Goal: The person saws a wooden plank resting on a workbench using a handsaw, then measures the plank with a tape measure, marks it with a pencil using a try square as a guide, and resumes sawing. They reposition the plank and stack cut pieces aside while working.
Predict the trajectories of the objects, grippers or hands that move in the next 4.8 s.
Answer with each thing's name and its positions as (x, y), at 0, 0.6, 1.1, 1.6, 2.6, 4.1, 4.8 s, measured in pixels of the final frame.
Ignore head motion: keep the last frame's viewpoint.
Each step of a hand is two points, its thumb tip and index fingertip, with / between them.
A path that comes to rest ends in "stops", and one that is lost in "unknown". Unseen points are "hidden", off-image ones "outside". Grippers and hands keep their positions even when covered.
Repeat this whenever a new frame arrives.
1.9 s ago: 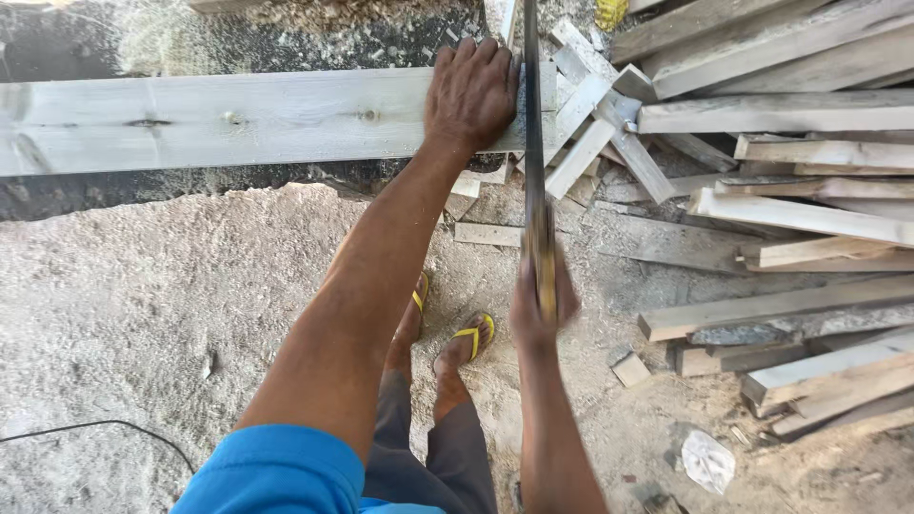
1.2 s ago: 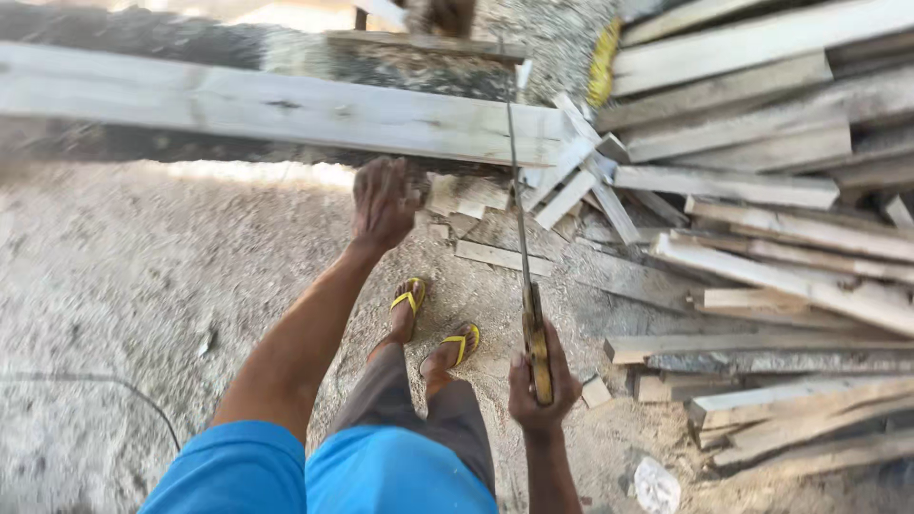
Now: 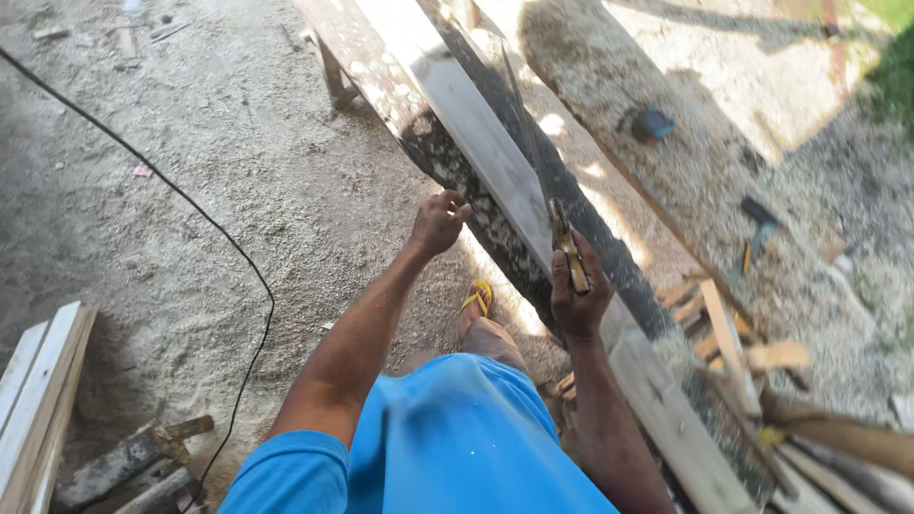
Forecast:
handsaw with wooden handle: (543, 178) outside outside outside outside outside outside
left hand: (470, 207)/(463, 199) (342, 95)/(333, 77) outside outside outside outside outside
right hand: (559, 253)/(576, 232) (442, 70)/(453, 54) outside outside outside outside outside

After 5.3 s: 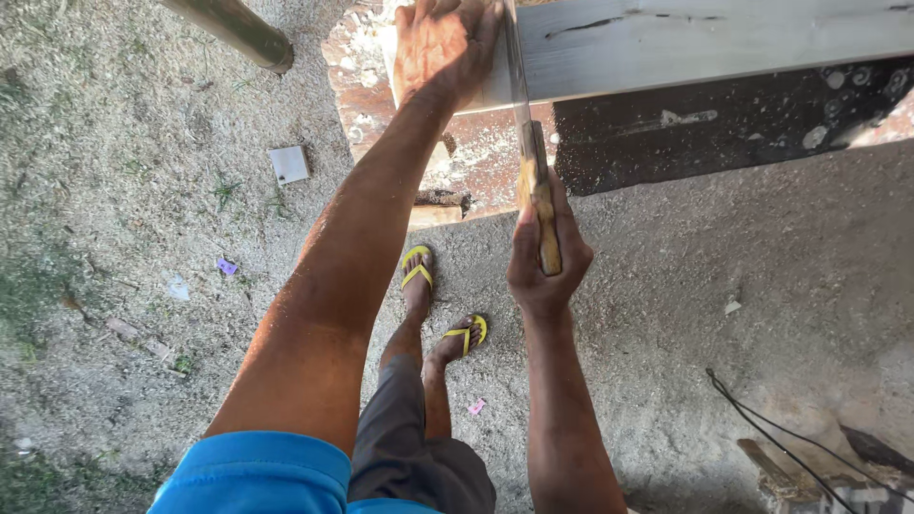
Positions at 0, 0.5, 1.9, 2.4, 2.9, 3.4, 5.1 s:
handsaw with wooden handle: (524, 121) (520, 126) (518, 84) (522, 90) (520, 98) (522, 106) (541, 241)
left hand: (496, 9)/(485, 7) (495, 13)/(480, 21) (475, 11)/(469, 18) (475, 10)/(471, 19) (478, 9)/(471, 19) (479, 11)/(475, 14) (454, 22)/(480, 5)
right hand: (535, 235)/(549, 200) (530, 241)/(548, 205) (528, 208)/(541, 173) (526, 211)/(547, 172) (534, 210)/(538, 181) (531, 221)/(548, 183) (550, 368)/(567, 333)

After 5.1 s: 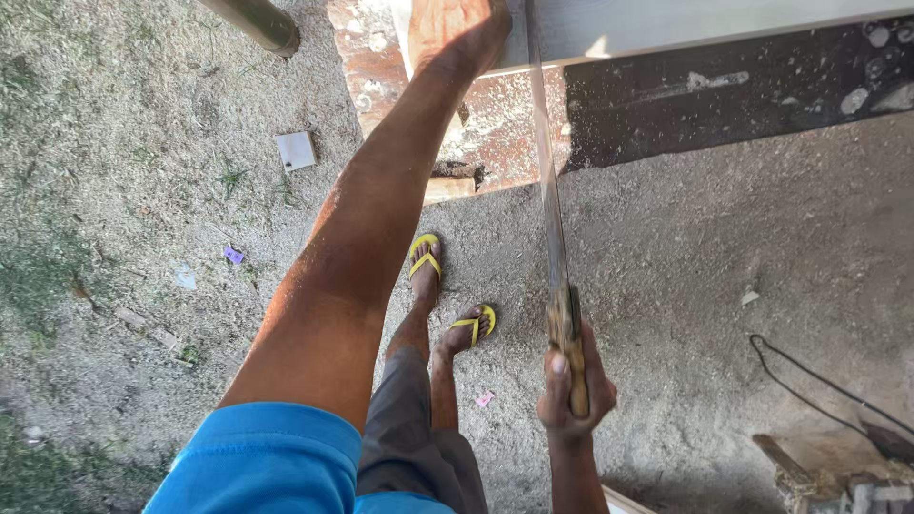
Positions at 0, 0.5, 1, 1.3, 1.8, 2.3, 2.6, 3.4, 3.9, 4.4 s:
handsaw with wooden handle: (553, 214) (551, 203) (548, 190) (546, 116) (549, 117) (549, 126) (574, 171) (438, 106) (338, 85) (302, 109)
long pale wooden plank: (685, 20) (685, 20) (685, 20) (685, 20) (685, 20) (685, 20) (685, 20) outside (597, 3) (547, 19)
left hand: outside outside outside (455, 18)/outside unknown
right hand: (563, 345)/(581, 309) (563, 337)/(578, 300) (564, 322)/(577, 286) (552, 230)/(565, 194) (563, 243)/(575, 205) (558, 253)/(575, 218) (589, 341)/(606, 297) (467, 270)/(488, 227) (370, 246)/(398, 203) (320, 240)/(351, 201)

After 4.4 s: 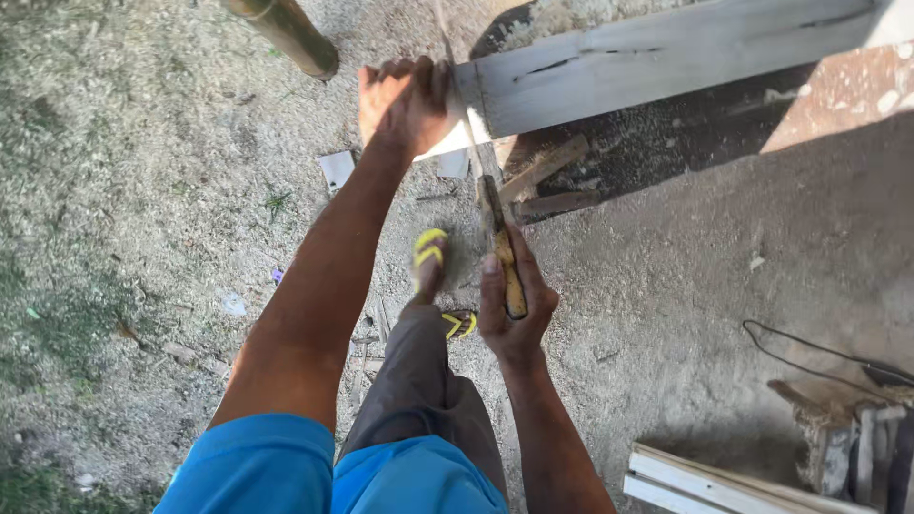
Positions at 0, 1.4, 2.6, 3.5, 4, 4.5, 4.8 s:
handsaw with wooden handle: (473, 150) (470, 145) (445, 52) (464, 111) (467, 113) (469, 133) (492, 214)
long pale wooden plank: (657, 57) (684, 44) stops
right hand: (495, 259)/(513, 222) (498, 273)/(514, 232) (476, 174)/(484, 141) (488, 225)/(493, 188) (491, 228)/(505, 191) (497, 245)/(511, 205) (506, 305)/(525, 267)

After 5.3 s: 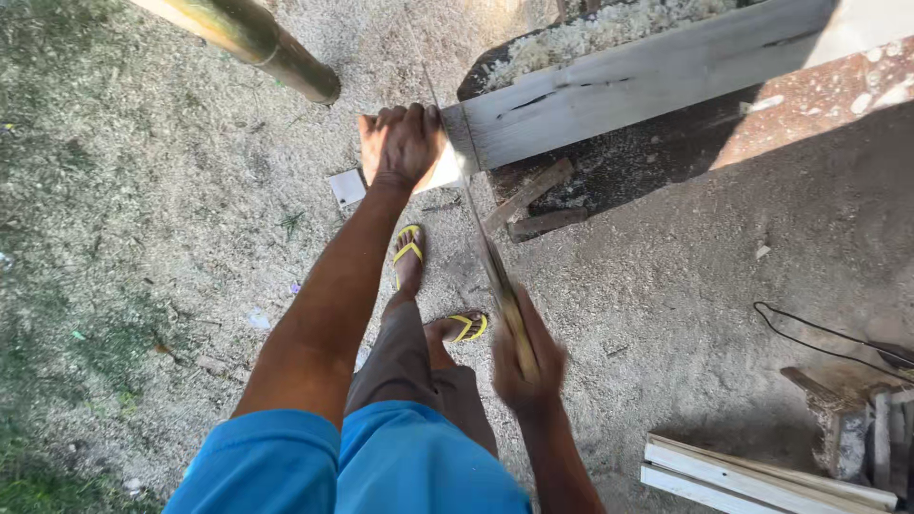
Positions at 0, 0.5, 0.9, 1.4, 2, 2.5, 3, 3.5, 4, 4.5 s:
handsaw with wooden handle: (476, 217) (475, 211) (437, 110) (433, 97) (454, 146) (443, 126) (444, 131) (440, 119) (454, 145) (470, 206)
right hand: (499, 311)/(508, 277) (487, 286)/(497, 257) (454, 180)/(458, 156) (455, 180)/(456, 160) (465, 215)/(473, 195) (467, 212)/(470, 192) (463, 201)/(463, 190) (455, 181)/(456, 178) (465, 223)/(470, 207) (488, 284)/(494, 262)

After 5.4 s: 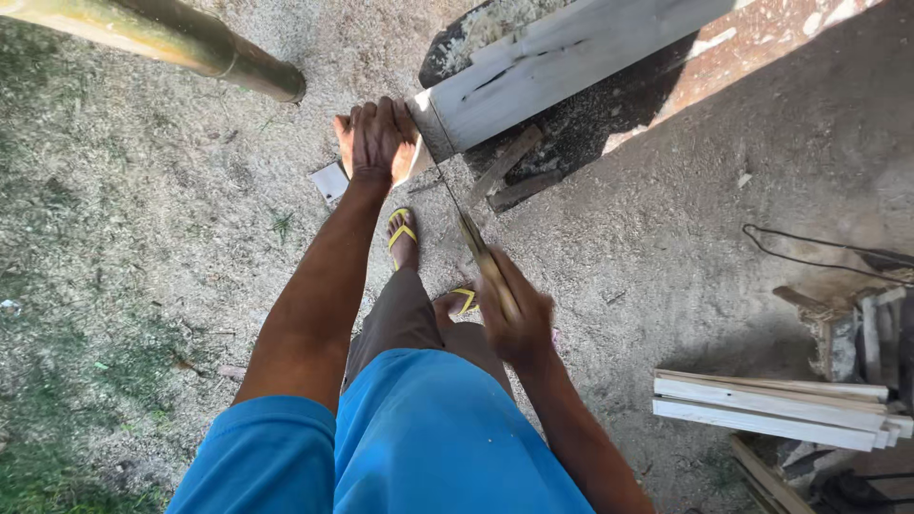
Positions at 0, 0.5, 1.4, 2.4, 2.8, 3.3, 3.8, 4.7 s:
handsaw with wooden handle: (454, 203) (416, 162) (724, 73) outside outside outside outside outside
long pale wooden plank: (586, 43) (586, 43) outside outside outside outside outside outside
short pale wood offcut: (388, 148) (353, 158) hidden hidden hidden hidden hidden hidden
left hand: (401, 103)/(395, 115) (362, 122)/(353, 127) (529, 82)/(472, 36) outside outside outside outside outside
right hand: (485, 281)/(492, 250) (455, 232)/(458, 200) (663, 181)/(694, 131) outside outside outside outside outside

